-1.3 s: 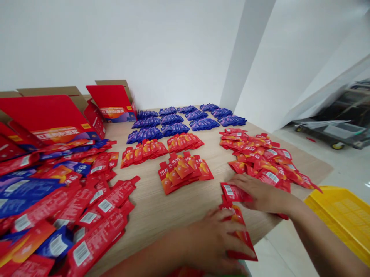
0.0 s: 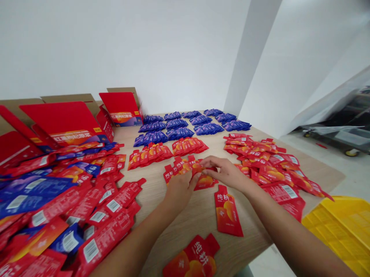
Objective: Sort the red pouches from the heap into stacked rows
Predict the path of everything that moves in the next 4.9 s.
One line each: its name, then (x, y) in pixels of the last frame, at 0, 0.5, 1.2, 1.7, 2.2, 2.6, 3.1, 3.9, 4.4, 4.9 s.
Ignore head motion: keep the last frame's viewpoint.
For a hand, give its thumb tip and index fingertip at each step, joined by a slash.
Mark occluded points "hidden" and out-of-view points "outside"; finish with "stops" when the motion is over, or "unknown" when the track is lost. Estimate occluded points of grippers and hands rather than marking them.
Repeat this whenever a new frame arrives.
red pouch: (201, 172) (196, 166) (193, 176) (198, 194) (192, 175) (196, 173) (194, 171) hidden hidden hidden
right hand: (204, 171)/(201, 165) (202, 159)/(199, 160) (192, 170)/(189, 162) (194, 170)/(195, 176) (192, 164)/(191, 165) (201, 164)/(200, 158) (200, 164)/(201, 160) (190, 175)/(193, 165) (186, 180)/(190, 162) (189, 175)/(196, 159)

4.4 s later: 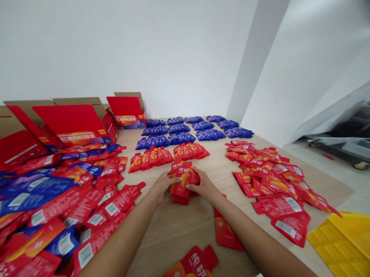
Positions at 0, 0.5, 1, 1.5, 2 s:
stack of red pouches: (183, 181) (185, 179) (190, 165) (186, 176) (188, 176)
left hand: (186, 179)/(182, 172) (187, 181)/(181, 169) (192, 181)/(182, 164) (191, 186)/(179, 162) (186, 190)/(184, 167)
right hand: (186, 187)/(191, 168) (189, 181)/(197, 165) (200, 178)/(200, 159) (186, 194)/(192, 165) (185, 193)/(193, 169)

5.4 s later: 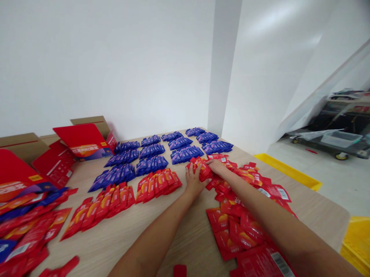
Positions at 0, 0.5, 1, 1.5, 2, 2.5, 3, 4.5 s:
left hand: (208, 180)/(199, 165) (206, 181)/(194, 164) (206, 179)/(197, 164) (206, 179)/(197, 165) (208, 182)/(200, 166) (206, 180)/(201, 166) (204, 179)/(200, 167) (202, 172)/(198, 166)
right hand: (202, 165)/(202, 162) (203, 167)/(200, 166) (205, 166)/(207, 162) (212, 158)/(210, 155) unknown

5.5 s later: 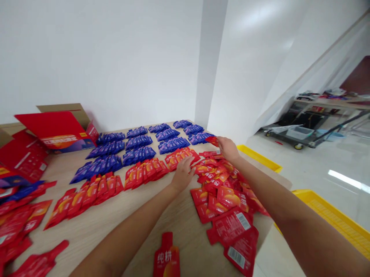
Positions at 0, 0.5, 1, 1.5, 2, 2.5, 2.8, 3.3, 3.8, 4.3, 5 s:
red pouch: (167, 260) (167, 260) (167, 260) outside (73, 270) outside outside stops
red pouch: (213, 142) (148, 216) outside outside outside outside hidden hidden hidden hidden hidden
heap of red pouches: (225, 196) (225, 196) (225, 196) (225, 196) (225, 196) (225, 196) (225, 196) (225, 196) (232, 193) (230, 197) (220, 208)
left hand: (193, 167)/(195, 158) (145, 218)/(145, 212) outside outside outside/(60, 274) outside outside (155, 211)/(158, 194) (218, 171)/(206, 159) (215, 187)/(208, 172) (137, 255)/(146, 223)
right hand: (217, 142)/(214, 140) (185, 200)/(183, 198) (212, 210)/(209, 206) outside outside/(54, 273) outside outside (248, 242)/(251, 215) (228, 243)/(244, 221) (216, 244)/(218, 218) outside

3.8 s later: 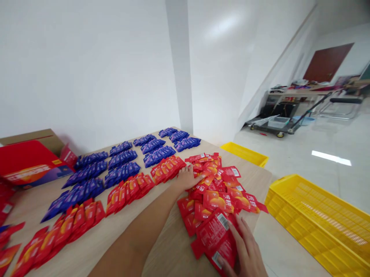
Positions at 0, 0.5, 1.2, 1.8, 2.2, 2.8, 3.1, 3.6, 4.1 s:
heap of red pouches: (217, 196) (214, 201) (202, 216) (202, 216) (206, 209) (176, 240) outside outside outside
left hand: (204, 175)/(192, 165) (202, 193)/(194, 178) outside/(131, 250) outside/(62, 275) (178, 211)/(178, 193) (188, 219)/(188, 200) (151, 253)/(158, 225) outside outside
right hand: (220, 251)/(229, 223) (208, 255)/(207, 226) outside outside (219, 234)/(213, 212) outside/(183, 238) outside outside outside

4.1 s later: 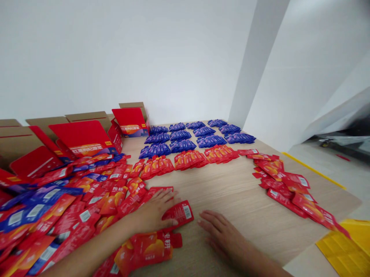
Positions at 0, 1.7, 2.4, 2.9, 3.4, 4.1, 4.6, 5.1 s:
bunch of red pouches: (301, 205) (284, 201) (179, 206) (171, 196) (171, 196) (171, 196) (171, 202) (148, 206)
bunch of red pouches: (272, 168) (272, 168) (272, 168) (272, 168) (257, 162) (253, 182) (237, 188) (225, 189)
left hand: (173, 222)/(180, 201) (152, 186)/(156, 178) (161, 218)/(162, 194) (186, 194)/(191, 180) (257, 183)/(252, 168) (243, 216)/(241, 191) (184, 190)/(185, 181) (169, 207)/(175, 193)
right hand: (210, 239)/(197, 225) (276, 199)/(279, 189) (187, 221)/(180, 199) (237, 163)/(236, 156) (245, 154)/(245, 150) (239, 171)/(238, 164) (281, 180)/(281, 173) (250, 183)/(254, 177)

